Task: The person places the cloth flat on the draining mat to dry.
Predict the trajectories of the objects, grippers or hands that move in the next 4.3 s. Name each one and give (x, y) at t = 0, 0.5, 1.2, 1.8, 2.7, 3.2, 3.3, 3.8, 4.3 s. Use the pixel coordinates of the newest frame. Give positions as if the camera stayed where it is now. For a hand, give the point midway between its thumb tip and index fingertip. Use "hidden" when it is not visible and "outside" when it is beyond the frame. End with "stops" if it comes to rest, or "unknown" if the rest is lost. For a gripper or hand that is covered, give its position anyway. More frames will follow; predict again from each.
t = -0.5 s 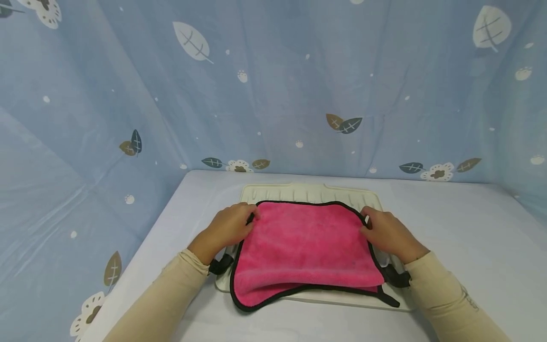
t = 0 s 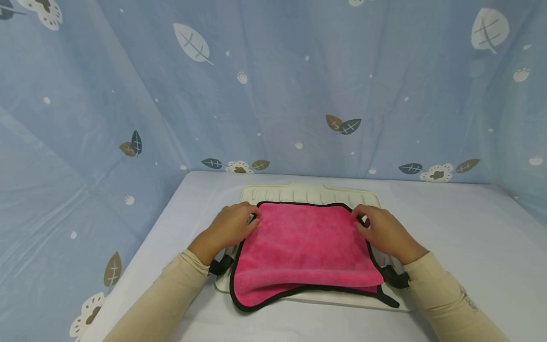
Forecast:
pink cloth with black trim: (308, 247) (308, 246) (309, 238) stops
left hand: (258, 221) (256, 216) (257, 201) (260, 199) (258, 207) (271, 236) (274, 243) (278, 267) (279, 278)
right hand: (354, 223) (358, 218) (361, 204) (356, 201) (348, 216) (338, 239) (336, 245) (334, 274) (331, 279)

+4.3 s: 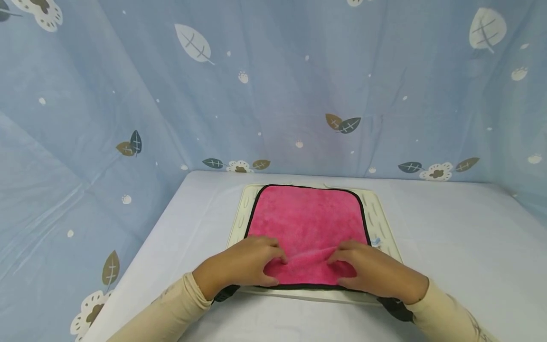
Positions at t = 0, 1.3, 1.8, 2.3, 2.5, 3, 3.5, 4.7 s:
left hand: (281, 277) (273, 269) (274, 270) (273, 268) (272, 265) (269, 267) (267, 277) (271, 289)
right hand: (332, 277) (331, 281) (333, 280) (332, 281) (333, 276) (342, 272) (344, 292) (343, 300)

